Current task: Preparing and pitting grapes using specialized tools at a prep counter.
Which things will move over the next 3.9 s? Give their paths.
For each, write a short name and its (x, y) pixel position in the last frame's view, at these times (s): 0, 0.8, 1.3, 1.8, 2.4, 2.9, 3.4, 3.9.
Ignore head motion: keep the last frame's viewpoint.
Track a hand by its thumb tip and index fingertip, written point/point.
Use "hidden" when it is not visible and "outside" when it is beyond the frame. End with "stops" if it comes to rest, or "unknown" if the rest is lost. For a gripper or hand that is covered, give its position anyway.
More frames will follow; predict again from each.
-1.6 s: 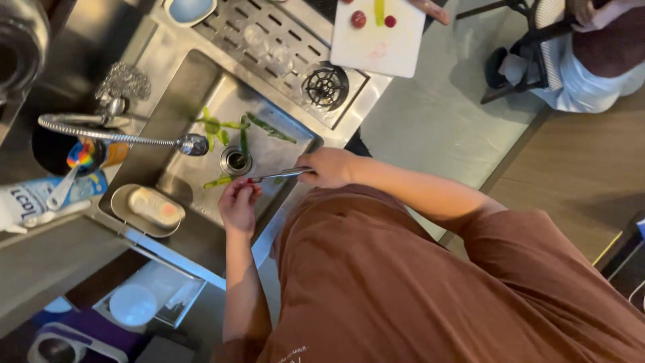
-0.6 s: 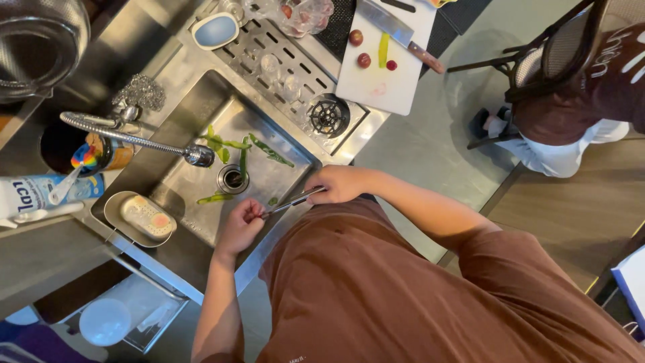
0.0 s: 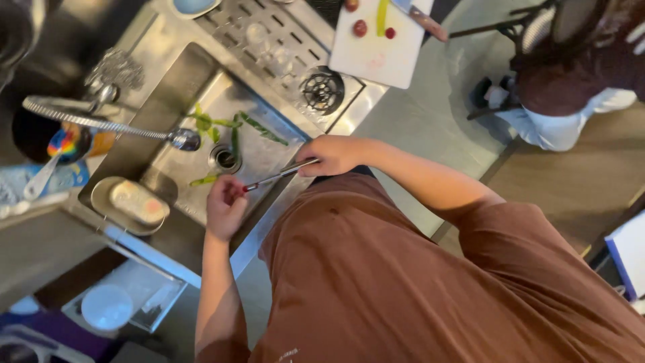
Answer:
metal fruit pitter: (285, 173) (277, 212) (266, 256) (245, 208) (251, 207) (256, 213) (259, 209) (259, 218)
green-handled scissors: hidden hidden hidden hidden (307, 221) (304, 222) (303, 219) (302, 188)
small red fruit core: (245, 189) (255, 182) (239, 234) (239, 182) (252, 202) (255, 214) (258, 206) (270, 172)
left hand: (245, 199)/(240, 191) (273, 198)/(277, 202) (260, 244)/(260, 248) (249, 207)/(247, 203) (256, 214)/(250, 205) (259, 219)/(254, 213) (262, 219)/(256, 211) (264, 224)/(261, 219)
right hand: (302, 178)/(302, 172) outside unknown

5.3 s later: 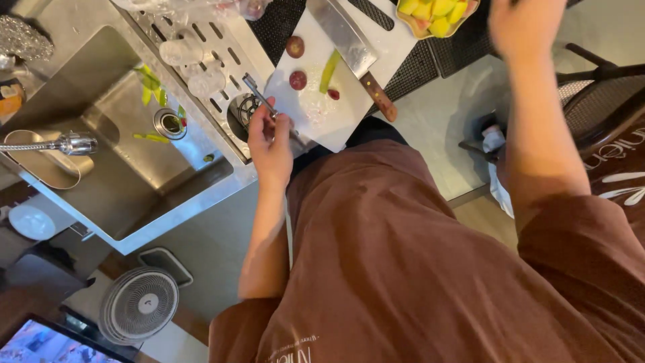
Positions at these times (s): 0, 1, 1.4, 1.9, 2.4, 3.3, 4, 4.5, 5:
metal fruit pitter: (270, 108) (358, 125) (313, 152) (279, 166) (288, 165) (283, 166) (292, 166) (296, 163) (295, 160)
large red grape: (297, 80) (263, 88) (247, 92) (239, 98) (249, 104) (248, 105) (252, 107) (252, 110) (249, 112)
left hand: (287, 116)/(278, 100) (289, 90)/(288, 76) (225, 90)/(245, 71) (216, 99)/(234, 73) (234, 108)/(247, 80) (233, 108)/(246, 79) (241, 109)/(252, 84) (243, 113)/(252, 89) (243, 114)/(251, 91)
right hand: outside/(478, 4) (365, 147)/(366, 143) (324, 180)/(325, 161) (285, 190)/(291, 160) (294, 190)/(301, 160) (292, 190)/(294, 158) (298, 186)/(303, 157) (301, 181)/(306, 155) (302, 178)/(305, 154)

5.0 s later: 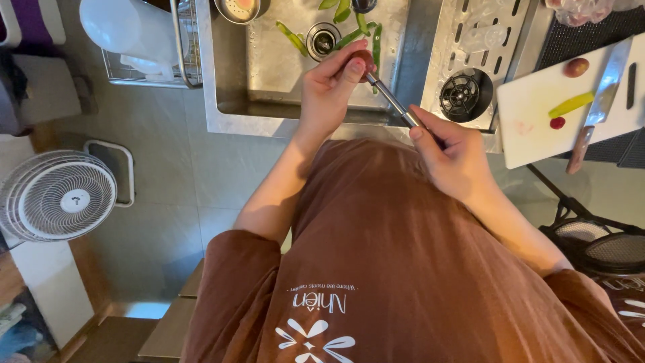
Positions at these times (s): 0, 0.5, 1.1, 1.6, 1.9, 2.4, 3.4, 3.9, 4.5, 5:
metal fruit pitter: (405, 115) (398, 119) (387, 121) stops
large red grape: (361, 64) (359, 67) (349, 62) (348, 61) (351, 61) (350, 60) (347, 60) (347, 58) (356, 59) (352, 61)
left hand: (357, 64)/(364, 44) (357, 67)/(363, 48) (329, 48)/(350, 48) (334, 48)/(347, 42) (336, 47)/(353, 45) (335, 49)/(355, 41) (327, 51)/(350, 44) (333, 56)/(350, 44) (344, 54)/(360, 42) (329, 50)/(355, 42)
right hand: (414, 132)/(414, 110) (405, 134)/(408, 112) (395, 137)/(395, 114) (397, 132)/(386, 109) (395, 132)/(383, 111) (386, 134)/(381, 109) (386, 132)/(383, 107) (383, 132)/(376, 109) (388, 130)/(380, 107) (386, 130)/(385, 105)

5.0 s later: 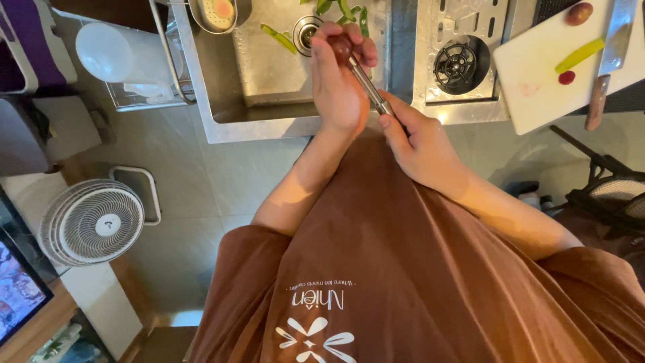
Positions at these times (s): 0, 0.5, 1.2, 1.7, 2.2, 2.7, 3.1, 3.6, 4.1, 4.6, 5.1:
metal fruit pitter: (380, 104) (381, 101) (386, 98) (394, 105) (387, 96) (383, 97) (386, 97) (383, 96) (389, 95) (391, 101) (394, 101)
large red grape: (340, 48) (349, 42) (360, 39) (361, 53) (365, 48) (366, 49) (358, 50) (362, 52) (373, 49) stops
left hand: (314, 39)/(341, 27) (333, 26)/(355, 26) (342, 28)/(366, 22) (348, 20)/(370, 33) (349, 15)/(366, 41) (352, 14)/(368, 41) (345, 18)/(366, 29) (349, 16)/(366, 46) (363, 18)/(378, 51) (372, 24)/(394, 55) (369, 24)/(388, 49)
right hand: (383, 116)/(381, 90) (383, 115)/(379, 88) (385, 112)/(385, 85) (393, 117)/(393, 96) (395, 112)/(378, 106) (387, 112)/(377, 103) (395, 111)/(378, 102) (388, 111)/(377, 102) (390, 110)/(382, 96) (405, 106)/(378, 112) (411, 100)/(378, 110)

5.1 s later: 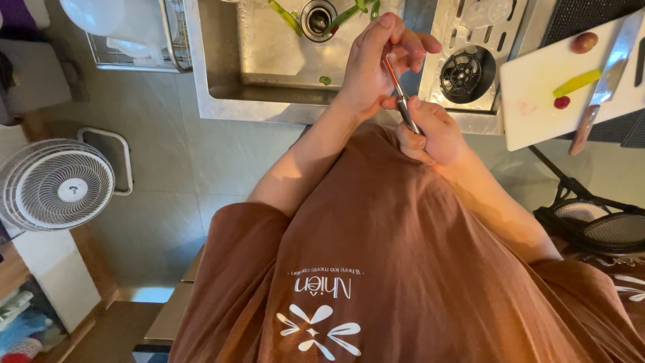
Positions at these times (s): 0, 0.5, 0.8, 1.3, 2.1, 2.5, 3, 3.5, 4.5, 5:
metal fruit pitter: (401, 98) (403, 98) (402, 94) (403, 94) (400, 93) (402, 94) (395, 89) (393, 93) (388, 90) (383, 86)
large red grape: (387, 46) hidden hidden hidden (376, 37) (377, 38) (380, 43) (365, 36) (364, 39) (362, 41)
left hand: (387, 15)/(402, 43) (394, 17)/(403, 44) (398, 16)/(399, 44) (400, 17)/(405, 41) (401, 17)/(408, 37) (401, 17)/(406, 40) (377, 15)/(391, 39) (357, 5)/(376, 28) (358, 9)/(370, 30) (356, 9)/(367, 33)
right hand: (418, 98)/(384, 106) (416, 102)/(388, 103) (412, 104)/(387, 101) (406, 106)/(388, 93) (399, 105)/(393, 92) (398, 105)/(393, 94) (405, 101)/(398, 121) (411, 88)/(378, 98) (387, 102)/(383, 83) (389, 96)/(371, 96)

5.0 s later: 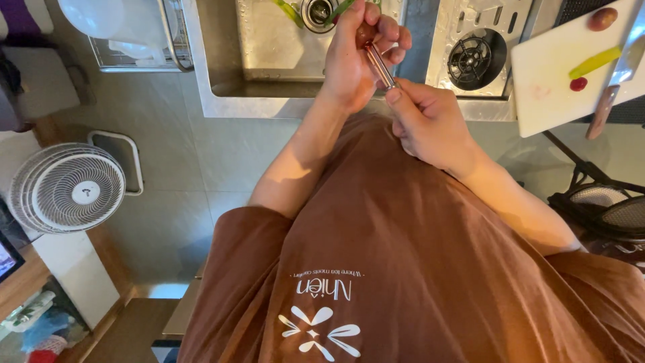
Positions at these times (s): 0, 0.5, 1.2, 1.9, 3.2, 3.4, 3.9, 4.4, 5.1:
metal fruit pitter: (388, 81) (388, 78) (383, 84) (383, 81) (381, 70) (374, 79) (416, 59) (411, 67) (433, 85)
large red grape: (365, 34) (367, 30) (368, 33) (368, 37) (366, 27) (351, 29) (313, 34) (340, 35) (368, 43)
left hand: (357, 2)/(369, 26) (356, 0)/(370, 19) (351, 10)/(367, 27) (369, 6)/(376, 35) outside/(371, 27) outside/(294, 3) (332, 44)/(309, 15) (319, 33)/(347, 31) (345, 37)/(378, 28)
right hand: (394, 91)/(376, 91) (391, 91)/(380, 79) (382, 93)/(376, 69) (382, 95)/(388, 113) (385, 82)/(381, 104) (381, 93)/(383, 111) (416, 76)/(424, 71) (413, 80)/(411, 88) (433, 91)/(431, 108)

